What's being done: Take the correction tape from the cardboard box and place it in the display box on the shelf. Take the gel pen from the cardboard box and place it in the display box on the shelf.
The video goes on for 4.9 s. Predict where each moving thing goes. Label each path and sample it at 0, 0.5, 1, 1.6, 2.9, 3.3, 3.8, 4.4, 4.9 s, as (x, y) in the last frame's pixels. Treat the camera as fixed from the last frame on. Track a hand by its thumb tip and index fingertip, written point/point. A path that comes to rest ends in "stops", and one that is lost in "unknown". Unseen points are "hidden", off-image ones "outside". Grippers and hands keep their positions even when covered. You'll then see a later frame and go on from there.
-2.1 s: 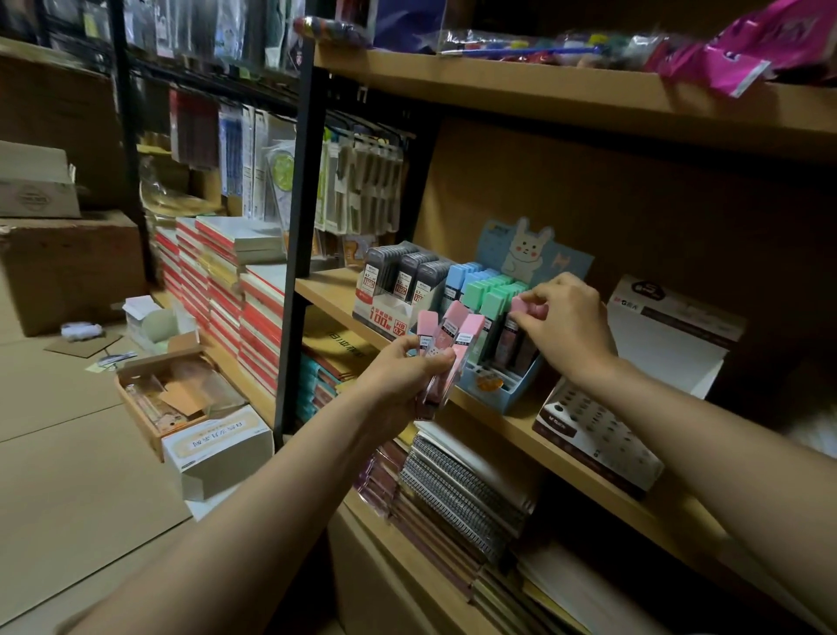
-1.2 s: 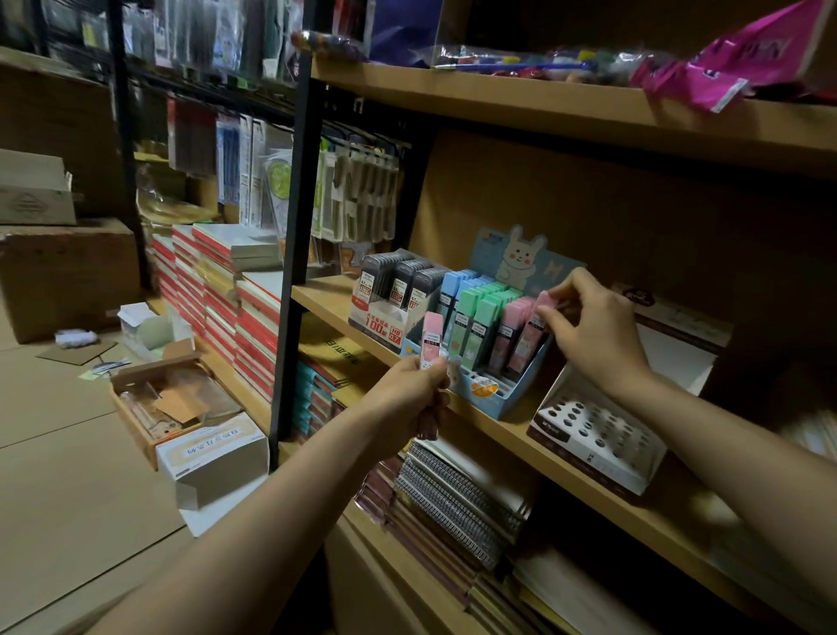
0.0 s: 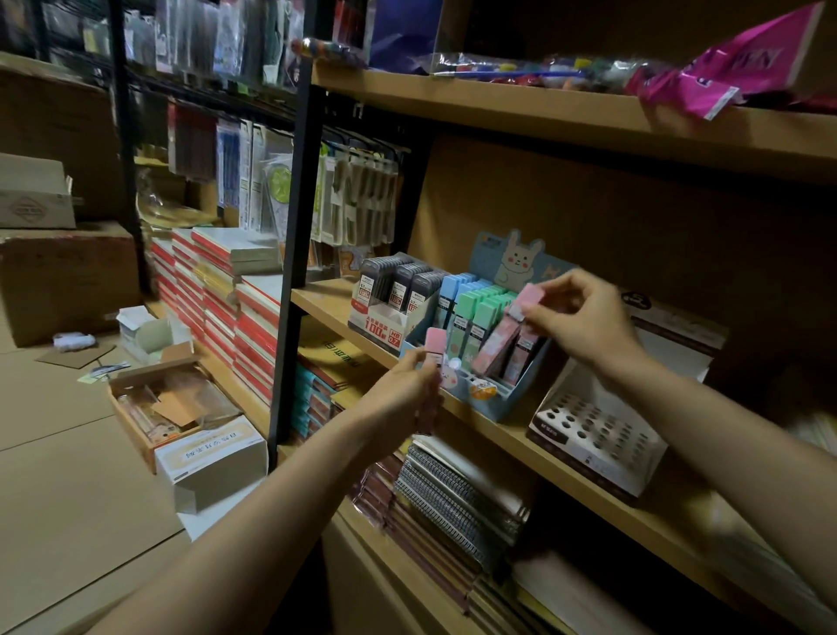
pink correction tape case: (430, 376) (429, 380) (453, 383) (526, 337) hidden hidden hidden hidden hidden
left hand: (441, 361)/(451, 360) (431, 373)/(437, 364) (456, 377)/(465, 364) (468, 433)/(495, 380) outside outside outside outside outside
right hand: (521, 309)/(533, 296) (500, 320)/(508, 312) (513, 314)/(517, 300) (538, 304)/(548, 297) outside outside outside outside outside

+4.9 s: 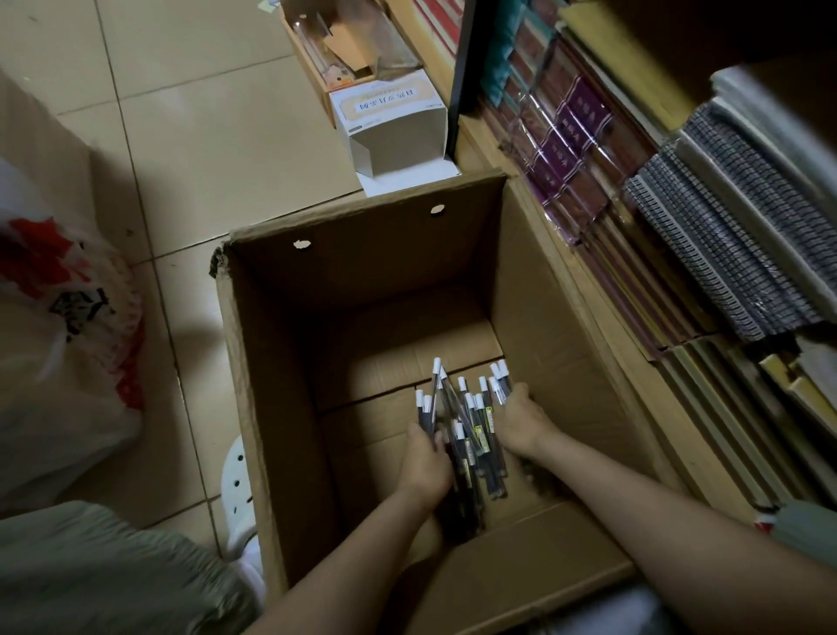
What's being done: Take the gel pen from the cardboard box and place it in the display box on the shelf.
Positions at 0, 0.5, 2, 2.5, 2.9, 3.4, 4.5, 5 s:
bunch of white-capped gel pens: (430, 422) (564, 335) hidden hidden hidden hidden hidden hidden
bunch of white-capped gel pens: (505, 399) (639, 351) hidden hidden hidden hidden hidden hidden
left hand: (438, 426)/(437, 423) (569, 315)/(578, 324) unknown
right hand: (500, 406)/(508, 397) (585, 290)/(566, 303) unknown

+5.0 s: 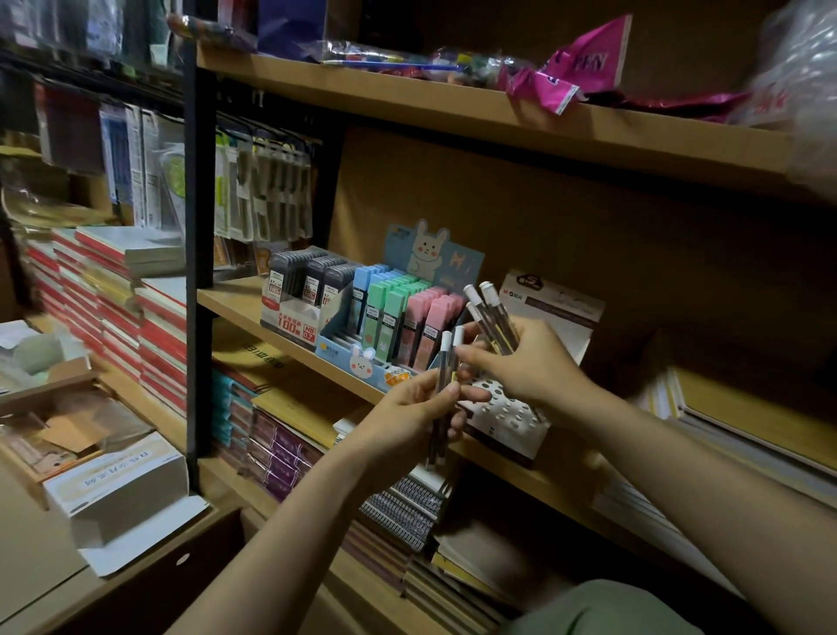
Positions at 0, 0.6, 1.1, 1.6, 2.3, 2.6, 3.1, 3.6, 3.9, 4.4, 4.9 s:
bunch of white-capped gel pens: (496, 327) (535, 284) (521, 278) (520, 301) (518, 294) (518, 296) (501, 316) (481, 399) (447, 409) (441, 414) (437, 416)
white-capped gel pen: (454, 367) (494, 332) (488, 335) (480, 352) hidden hidden hidden hidden hidden hidden hidden
white-capped gel pen: hidden (437, 369) (448, 374) (445, 369) (485, 336) (484, 345) (478, 356) (485, 346) (485, 346) hidden hidden
left hand: (461, 385)/(482, 386) (441, 385)/(463, 385) (452, 391)/(467, 378) (451, 389)/(472, 382) (456, 428)/(470, 395) (455, 426)/(471, 393) (455, 427)/(471, 395) (480, 364)/(496, 383) (455, 371)/(484, 386) (465, 381)/(482, 380) (455, 371)/(476, 377)
right hand: (455, 346)/(460, 332) (497, 302)/(507, 294) (491, 299)/(504, 299) (484, 314)/(486, 313) (485, 309)/(498, 302) (489, 313)/(503, 308) (481, 328)/(492, 329) (437, 428)/(453, 417) (425, 460)/(419, 433) (427, 349)/(437, 338) (471, 342)/(458, 325)

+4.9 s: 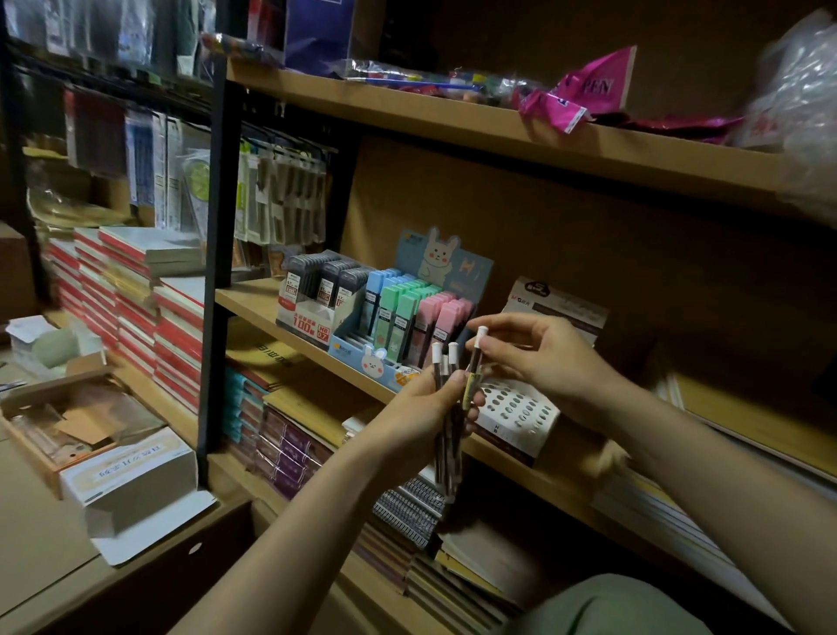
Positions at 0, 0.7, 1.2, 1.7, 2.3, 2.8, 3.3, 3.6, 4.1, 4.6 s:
bunch of white-capped gel pens: (447, 412) (423, 409) (426, 401) (434, 417) (416, 406) (419, 407) (430, 392) (444, 406) hidden hidden
white-capped gel pen: (472, 372) (491, 352) (484, 353) hidden hidden hidden hidden hidden hidden hidden
white-capped gel pen: hidden hidden hidden (460, 373) (485, 354) (483, 353) (475, 361) stops
white-capped gel pen: hidden hidden hidden hidden hidden hidden hidden (463, 367) (536, 338) (525, 348)
white-capped gel pen: hidden hidden hidden hidden hidden hidden hidden hidden (431, 382) (457, 406)
left hand: (465, 370)/(485, 377) (439, 394)/(455, 387) (447, 384)/(456, 373) (460, 384)/(477, 382) (445, 379)/(459, 378) (440, 402)/(446, 373) (448, 398)/(463, 377) (469, 396)/(486, 378) (446, 389)/(451, 382) (469, 417)/(470, 389)
right hand: (481, 343)/(468, 327) (507, 324)/(502, 308) (492, 322)/(499, 318) (462, 356)/(465, 334) (491, 321)/(501, 295) (489, 323)/(500, 309) (479, 336)/(487, 326) (473, 347)/(475, 320) (549, 317)/(546, 292) (540, 327)/(538, 305)

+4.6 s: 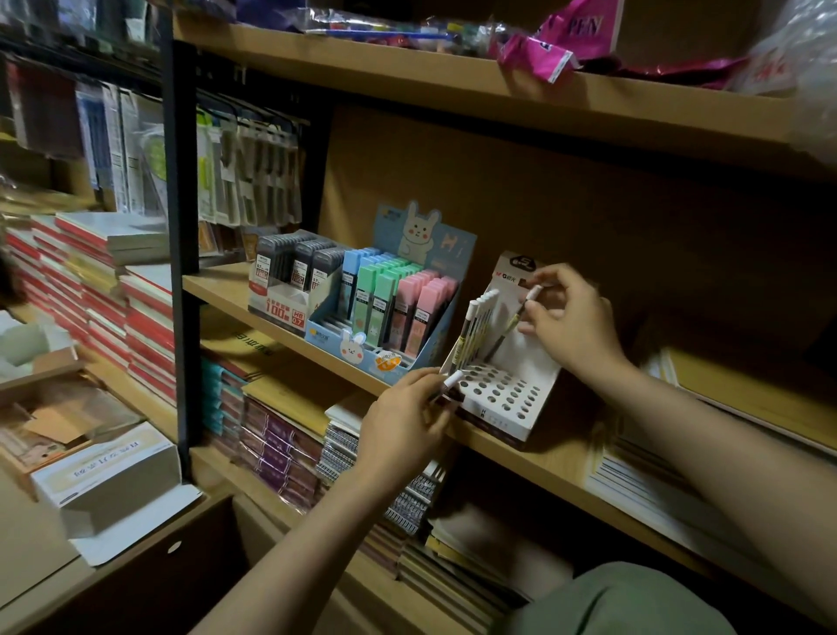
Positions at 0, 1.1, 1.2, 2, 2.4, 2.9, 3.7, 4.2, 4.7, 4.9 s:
white-capped gel pen: (441, 390) (429, 363) (438, 386) (522, 327) (498, 328) (489, 328) hidden hidden hidden hidden
left hand: (453, 402)/(454, 372) (444, 381)/(454, 375) (460, 387)/(474, 367) (497, 420)/(502, 383) (491, 444)/(498, 392) (486, 448)/(499, 392) outside outside outside outside
right hand: (526, 304)/(524, 280) (520, 294)/(518, 276) (503, 309)/(495, 295) (533, 292)/(535, 274) (513, 297)/(514, 283) (500, 302)/(504, 290) outside outside outside outside

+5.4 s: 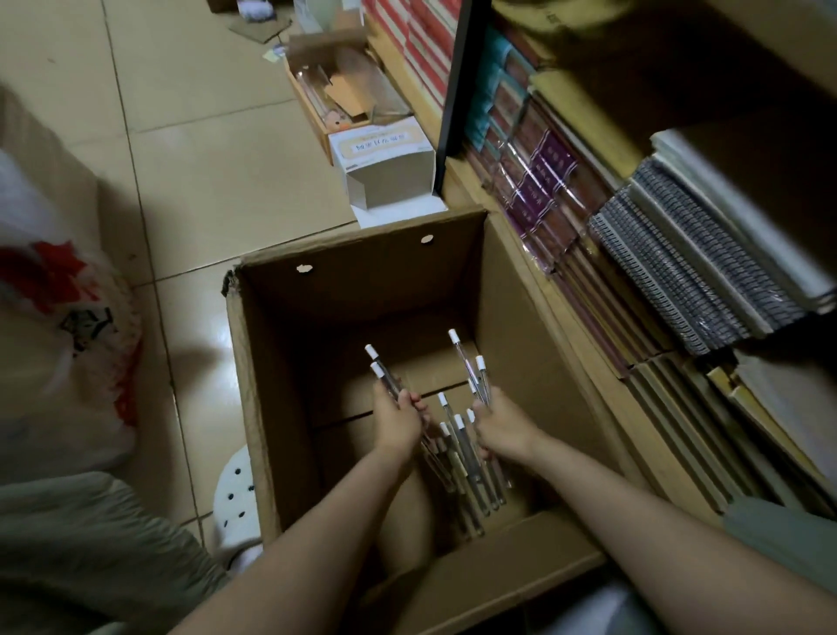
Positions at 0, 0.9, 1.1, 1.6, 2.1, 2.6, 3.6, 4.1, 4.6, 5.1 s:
bunch of white-capped gel pens: (396, 393) outside hidden hidden outside outside outside outside outside outside
left hand: (405, 391)/(407, 381) (768, 32)/(774, 50) outside unknown
right hand: (473, 399)/(471, 397) outside/(817, 258) outside outside unknown

